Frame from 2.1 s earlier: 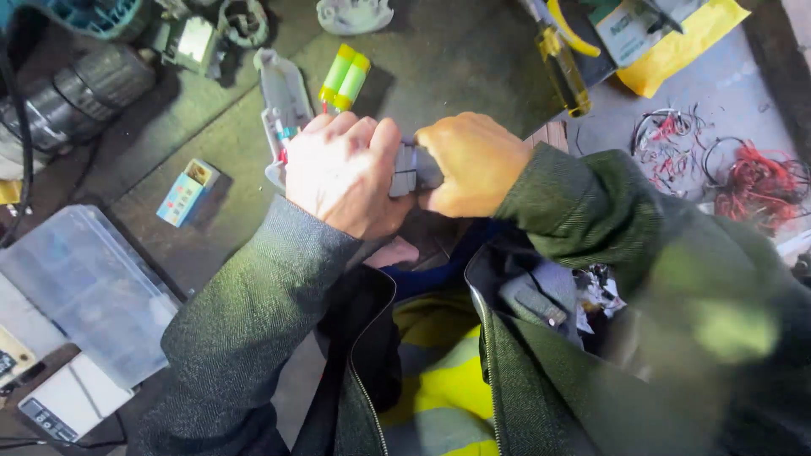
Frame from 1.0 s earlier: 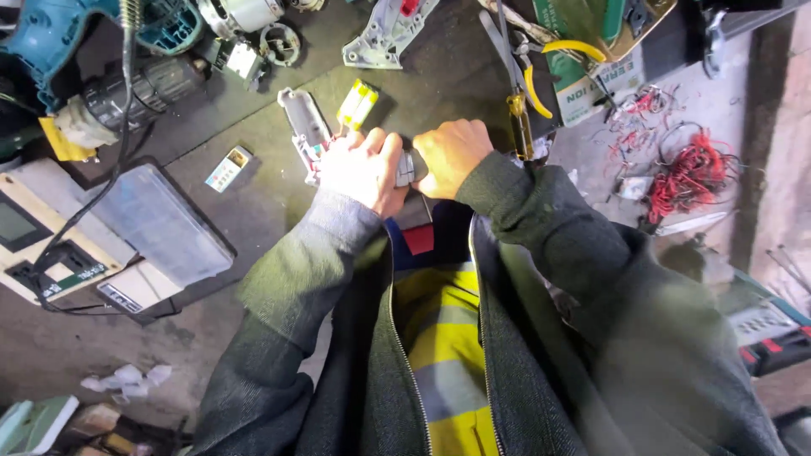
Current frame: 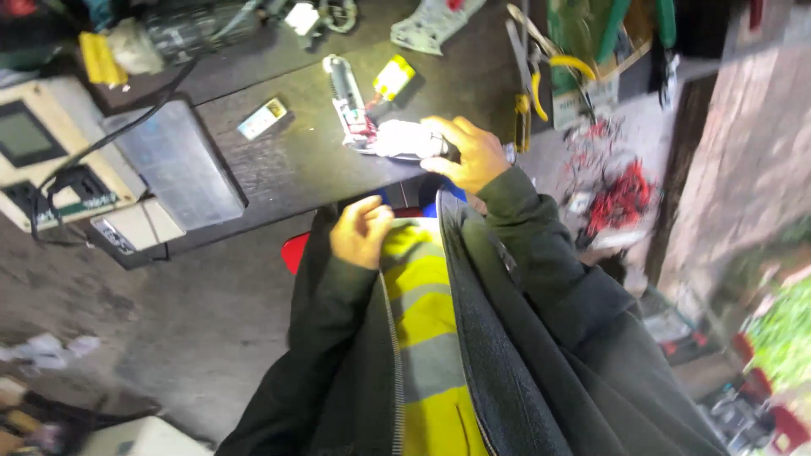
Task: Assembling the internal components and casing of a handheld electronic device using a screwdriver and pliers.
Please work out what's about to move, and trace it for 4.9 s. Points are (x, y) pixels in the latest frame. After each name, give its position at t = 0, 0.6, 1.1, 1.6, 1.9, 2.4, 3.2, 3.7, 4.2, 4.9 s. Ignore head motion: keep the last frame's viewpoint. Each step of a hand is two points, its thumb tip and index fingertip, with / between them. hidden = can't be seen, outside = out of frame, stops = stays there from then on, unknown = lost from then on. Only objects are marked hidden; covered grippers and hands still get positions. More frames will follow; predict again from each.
black conical nose cap: (446, 146) (443, 172) (464, 117) (464, 107) stops
yellow-handled screwdriver: (523, 101) (523, 101) (523, 101) (523, 101) (530, 99) (505, 180) (497, 149) (500, 155) (504, 152) (503, 150)
left hand: (392, 214)/(380, 200) (403, 160)/(396, 156) (374, 161)/(393, 141) (418, 164)/(389, 132) (421, 164)/(390, 133) (417, 168)/(393, 136) (400, 138)/(380, 126) (399, 134)/(379, 127) (407, 155)/(391, 128) (411, 166)/(385, 139)
right hand: (424, 165)/(426, 122) (429, 189)/(430, 148) (449, 126)/(465, 78) (507, 128)/(540, 102) (516, 126)/(526, 109) (510, 178)/(510, 172) (497, 149)/(508, 149) (505, 139)/(483, 134) (483, 154)/(489, 132) (500, 165)/(505, 104)

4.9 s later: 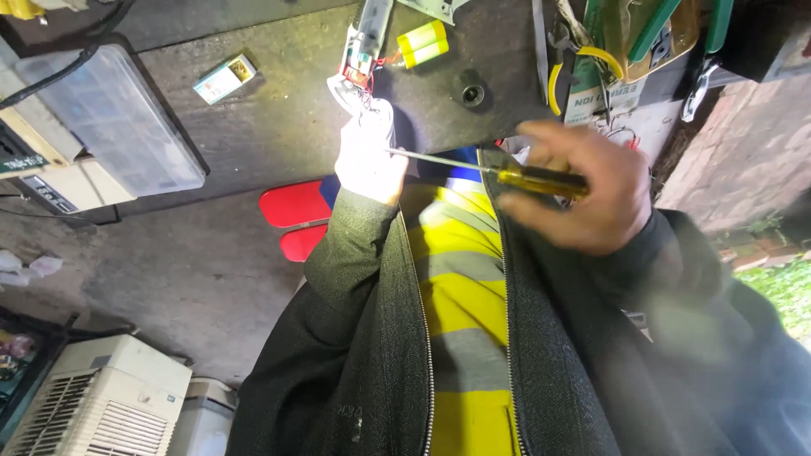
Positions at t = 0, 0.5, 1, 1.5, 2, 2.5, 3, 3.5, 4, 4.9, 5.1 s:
grey handheld device with wired battery pack: (375, 119) (375, 120) (369, 119) (371, 120) (361, 122) (358, 124) (364, 128) (368, 128) (368, 127) (369, 134) (376, 132)
yellow-handled screwdriver: (504, 172) (503, 173) (513, 188) (529, 194) (550, 181) (509, 169) (519, 174) (506, 171) (502, 179) (485, 161) (497, 175)
left hand: (400, 149)/(374, 115) (411, 142)/(377, 112) (392, 159)/(373, 124) (401, 142)/(366, 111) (386, 167)/(372, 120) (386, 159)/(369, 117) (390, 153)/(364, 123) (389, 164)/(368, 126) (387, 163)/(370, 127) (390, 164)/(371, 129) (390, 160)/(377, 131)
right hand: (498, 197)/(517, 131) (542, 167)/(552, 164) (534, 201)/(544, 185) (562, 209)/(565, 200) (554, 198)/(552, 199) (536, 159)/(551, 202) (517, 188)/(526, 178) (508, 180)/(511, 171) (515, 172)/(490, 165) (510, 168)/(479, 160) (493, 189)/(494, 168)

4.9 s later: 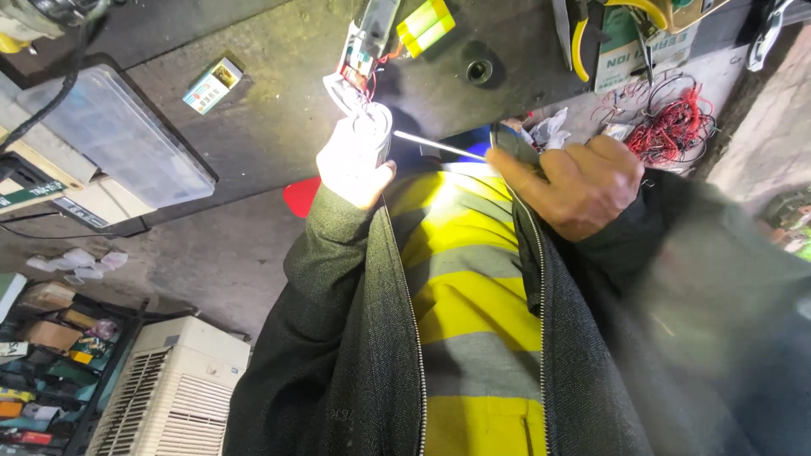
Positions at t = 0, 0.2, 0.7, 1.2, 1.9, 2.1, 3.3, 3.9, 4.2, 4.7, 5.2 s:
grey handheld device with wired battery pack: (373, 124) (378, 123) (375, 123) (380, 122) (377, 124) (376, 124) (396, 119) (413, 112) (402, 110) (403, 106) (396, 113)
yellow-handled screwdriver: (484, 158) (505, 167) (490, 160) (488, 171) (487, 165) (489, 168) (635, 54) stops
left hand: (397, 155)/(373, 119) (396, 151)/(378, 122) (394, 143)/(379, 128) (396, 142)/(385, 123) (395, 156)/(380, 131) (391, 155)/(379, 130) (368, 138)/(412, 107) (370, 124)/(429, 94) (389, 116)/(418, 96) (357, 113)/(422, 93) (345, 113)/(409, 97)
right hand: (521, 157)/(486, 150) (507, 178)/(508, 154) (517, 166)/(504, 157) (513, 182)/(491, 166) (504, 175)/(496, 160) (509, 180)/(494, 161) (439, 167)/(477, 159) (427, 161)/(456, 123) (417, 158)/(444, 124) (420, 153)/(444, 122) (430, 144)/(430, 126)

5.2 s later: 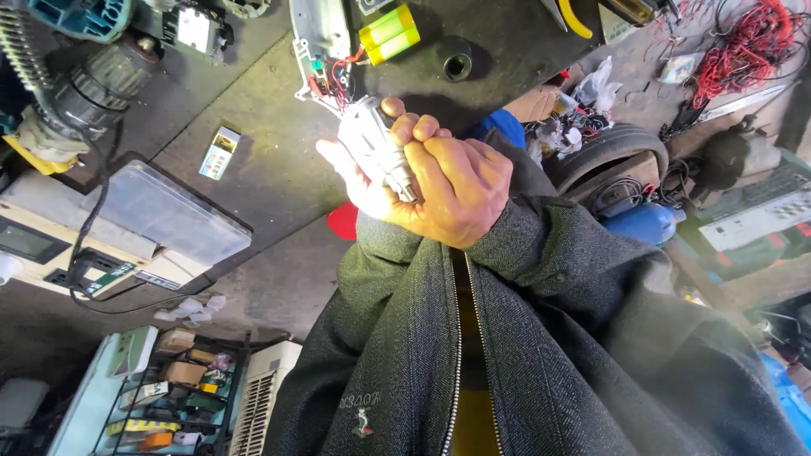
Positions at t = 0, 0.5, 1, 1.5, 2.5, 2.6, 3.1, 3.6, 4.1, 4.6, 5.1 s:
grey handheld device with wired battery pack: (370, 137) (379, 122) (361, 120) (365, 127) (347, 144) (349, 143) (355, 144) (353, 142) (348, 145) stops
black conical nose cap: (455, 61) (455, 61) (455, 61) (455, 61) (455, 61) (455, 61) (455, 61) (455, 61) (452, 119) (445, 126) (421, 141)
left hand: (333, 146)/(388, 114) (363, 140)/(396, 104) (341, 133)/(393, 111) (380, 141)/(402, 101) (411, 177)/(387, 128) (407, 171)/(388, 126) (402, 175)/(399, 119) (394, 166)/(379, 114) (385, 173)/(382, 118) stops
right hand: (398, 165)/(397, 145) (407, 155)/(419, 123) (398, 166)/(415, 119) (414, 158)/(419, 107) (398, 166)/(400, 128) (398, 164)/(402, 126) (402, 169)/(409, 127) (448, 84)/(475, 23) (467, 136)/(458, 89) (468, 132)/(446, 101) (421, 156)/(416, 118)

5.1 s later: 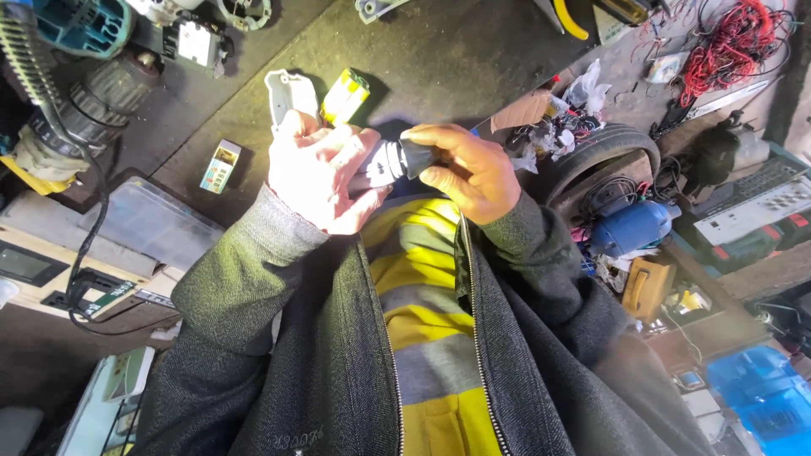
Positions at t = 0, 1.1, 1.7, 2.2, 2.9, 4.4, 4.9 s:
black conical nose cap: (418, 157) (405, 170) (405, 174) (404, 174) hidden hidden (400, 185)
left hand: (384, 185)/(376, 139) (390, 191)/(375, 153) (396, 195)/(371, 158) (395, 197)/(375, 162) (389, 197)/(369, 170) (380, 185)/(363, 163) (380, 167)/(377, 160)
right hand: (419, 172)/(413, 135) (403, 183)/(399, 150) (399, 188)/(399, 153) (399, 188)/(396, 153) (410, 172)/(411, 163) (389, 165)/(407, 168) (373, 206)/(395, 153)

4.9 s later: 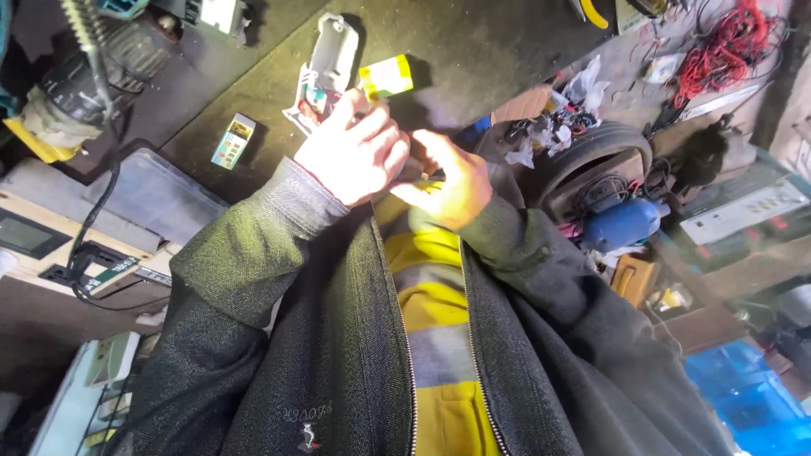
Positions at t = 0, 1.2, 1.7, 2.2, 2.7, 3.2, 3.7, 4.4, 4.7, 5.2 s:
grey handheld device with wired battery pack: (355, 142) (338, 154) (333, 144) (344, 140) (343, 153) (338, 159) (334, 155) (336, 145) (333, 148) (336, 142)
black conical nose cap: (418, 165) (367, 207) hidden hidden hidden hidden hidden hidden hidden hidden
yellow-handled screwdriver: hidden outside outside outside (509, 178) (475, 186) (476, 174) (486, 173) stops
left hand: (401, 145)/(398, 138) (354, 184)/(352, 167) (360, 158)/(335, 128) (379, 150)/(332, 159) (367, 162)/(332, 171) (363, 154)/(327, 152) (362, 151)/(329, 149) (365, 144)/(333, 138) (367, 142)/(335, 135) (360, 146)/(331, 139)
right hand: (390, 185)/(415, 132) (524, 80)/(547, 56) (574, 8)/outside outside (517, 187)/(511, 175) (483, 191)/(470, 179) (483, 188)/(477, 173) (485, 191)/(499, 157) (488, 208)/(498, 157) (480, 180)/(505, 174)

